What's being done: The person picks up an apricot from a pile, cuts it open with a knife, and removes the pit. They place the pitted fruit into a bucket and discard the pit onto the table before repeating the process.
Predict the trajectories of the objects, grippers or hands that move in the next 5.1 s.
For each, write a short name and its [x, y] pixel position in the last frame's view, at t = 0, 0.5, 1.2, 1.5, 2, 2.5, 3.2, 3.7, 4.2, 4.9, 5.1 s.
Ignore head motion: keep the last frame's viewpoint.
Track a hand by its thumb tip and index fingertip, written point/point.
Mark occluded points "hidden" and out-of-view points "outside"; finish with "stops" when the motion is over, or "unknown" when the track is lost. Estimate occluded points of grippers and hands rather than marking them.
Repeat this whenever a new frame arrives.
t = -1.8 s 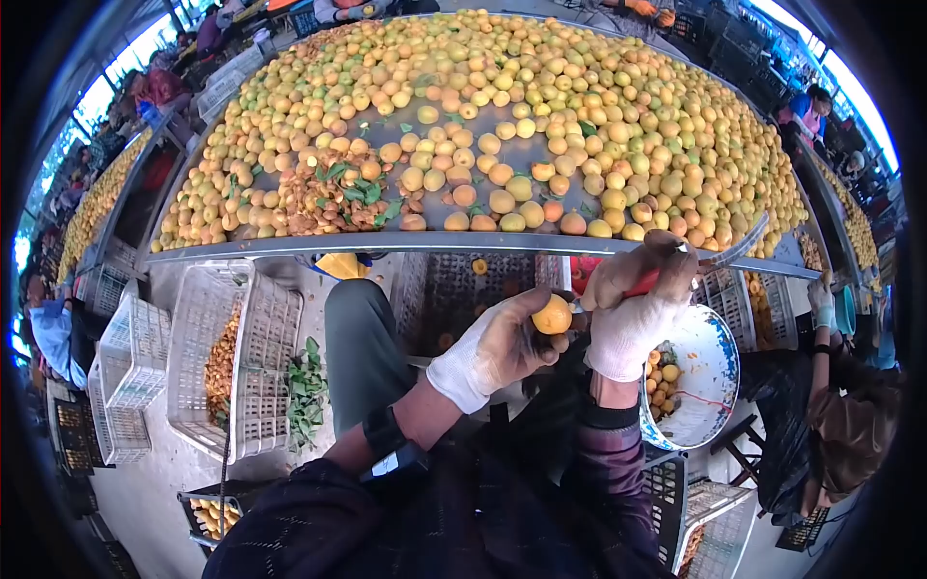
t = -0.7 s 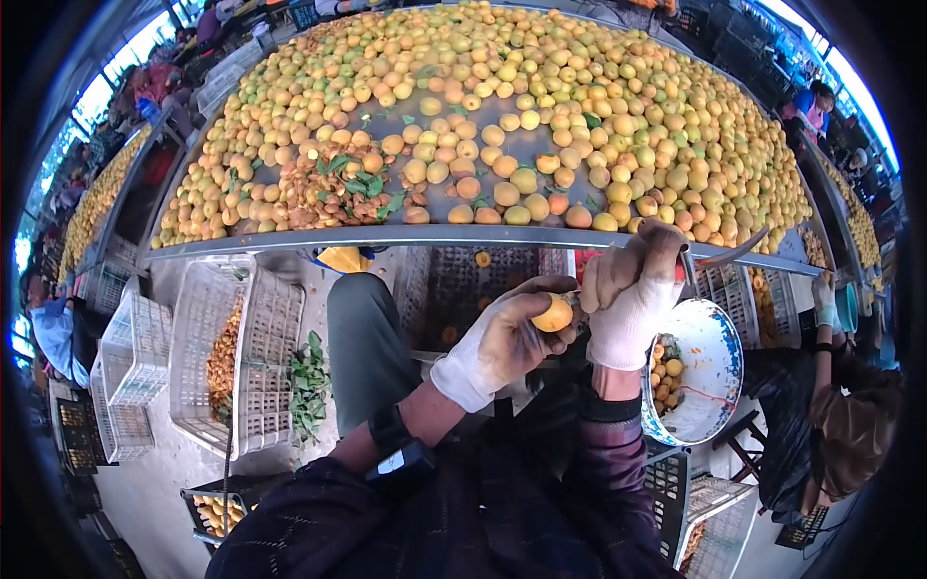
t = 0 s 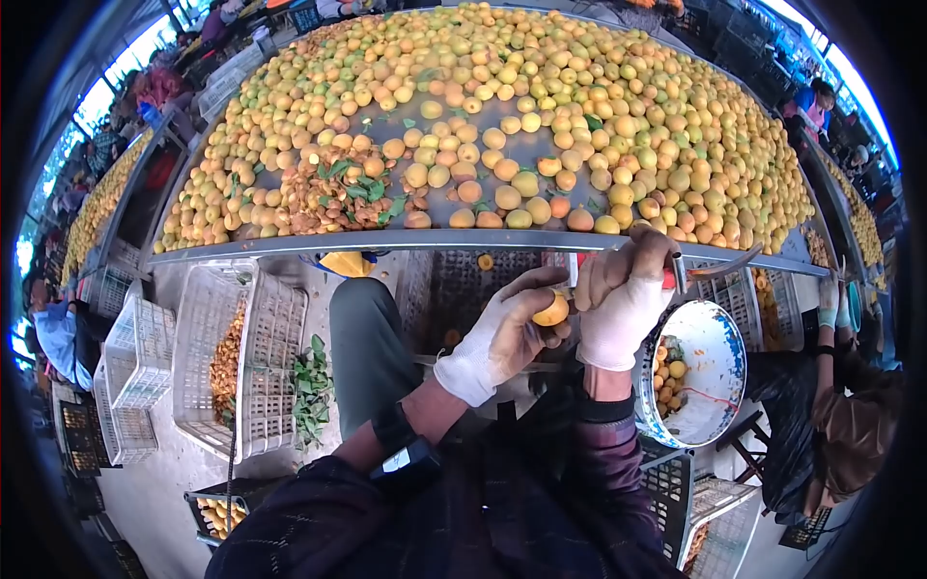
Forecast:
red-handled curved pitting knife: [659, 278] [625, 261] [589, 280] [612, 275] [667, 289] [669, 283] [627, 271] [637, 253] [610, 263] [587, 245] [606, 255]
yellow-orange apricot: [549, 307] [533, 298] [534, 282] [533, 288] [546, 303] [547, 297] [534, 302] [543, 295] [533, 282] [507, 267] [508, 266]
left hand: [545, 288]/[559, 277] [523, 282]/[542, 281] [517, 272]/[530, 245] [520, 277]/[545, 273] [521, 280]/[564, 292] [524, 272]/[568, 283] [526, 275]/[538, 272] [546, 267]/[563, 283] [521, 253]/[532, 259] [493, 248]/[518, 259] [496, 248]/[517, 254]
right hand: [651, 230]/[626, 231] [617, 223]/[597, 223] [556, 270]/[544, 275] [597, 252]/[580, 252] [682, 240]/[659, 228] [688, 240]/[670, 240] [611, 231]/[597, 229] [623, 216]/[610, 217] [604, 226]/[593, 233] [569, 215]/[563, 216] [595, 218]/[586, 216]

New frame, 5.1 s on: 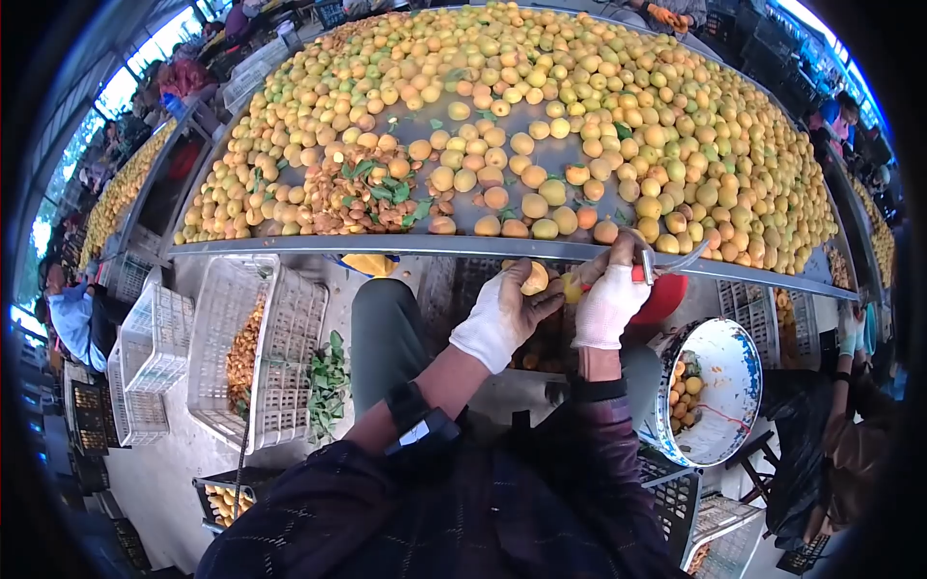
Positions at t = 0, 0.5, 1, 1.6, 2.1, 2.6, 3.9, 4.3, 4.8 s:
red-handled curved pitting knife: [632, 274] [635, 280] [636, 281] [622, 277] [574, 286] [627, 295] [608, 271] [608, 297] [589, 308]
yellow-orange apricot: [532, 278] [535, 289] [545, 295] [537, 293] [516, 310] [592, 278] hidden hidden hidden
yellow apricot: hidden hidden hidden hidden hidden hidden [549, 256] [569, 270] [550, 266]
left hand: [521, 259]/[541, 266] [521, 270]/[535, 271] [529, 270]/[542, 276] [527, 271]/[537, 280] [529, 312]/[554, 255] [496, 247]/[515, 204] [526, 250]/[545, 236] [545, 263]/[555, 256] [522, 256]/[551, 249]
right hand: [623, 235]/[614, 232] [635, 241]/[618, 237] [636, 239]/[621, 255] [629, 236]/[611, 239] [536, 283]/[533, 285] [597, 271]/[584, 280] [575, 265]/[562, 245] [566, 296]/[580, 250] [575, 317]/[581, 303]

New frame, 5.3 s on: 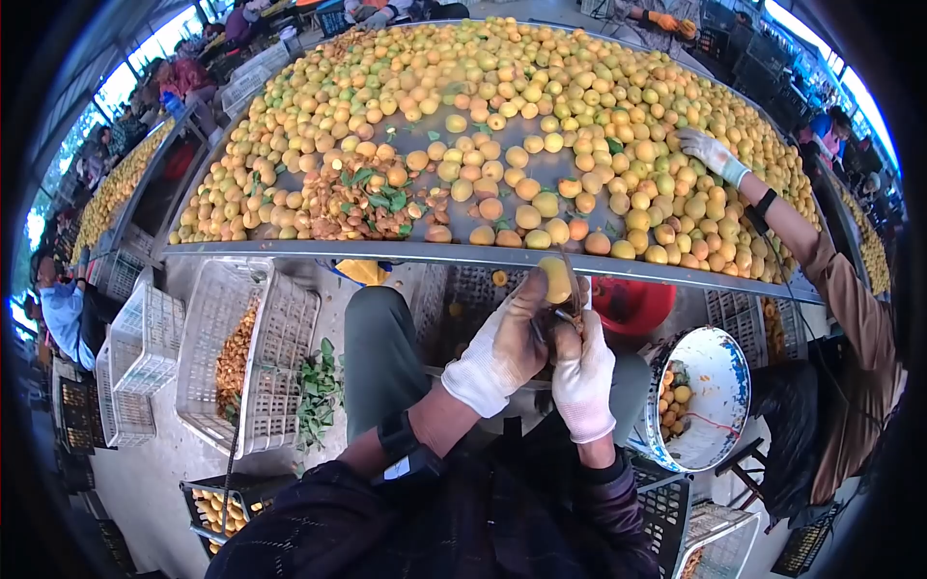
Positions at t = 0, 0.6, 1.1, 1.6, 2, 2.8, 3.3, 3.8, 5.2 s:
red-handled curved pitting knife: [579, 318] [589, 325] [590, 331] [593, 338] [595, 344] [681, 296] [651, 272] [628, 270] [644, 294]
yellow apricot: [555, 281] [556, 295] [566, 307] [571, 317] [576, 319] [572, 325] [568, 316] [542, 312] [545, 300]
left hand: [523, 270]/[563, 274] [536, 291]/[561, 281] [557, 307]/[575, 286] [570, 323]/[586, 300] [580, 332]/[590, 313] [557, 288]/[589, 314] [550, 288]/[576, 305] [543, 290]/[549, 283] [553, 311]/[562, 278]
right hand: [562, 326]/[570, 312] [569, 339]/[577, 323] [568, 343]/[572, 325] [572, 353]/[568, 335] [573, 357]/[564, 351] [699, 270]/[663, 254] [684, 249]/[650, 249] [619, 235]/[597, 235] [661, 253]/[641, 249]

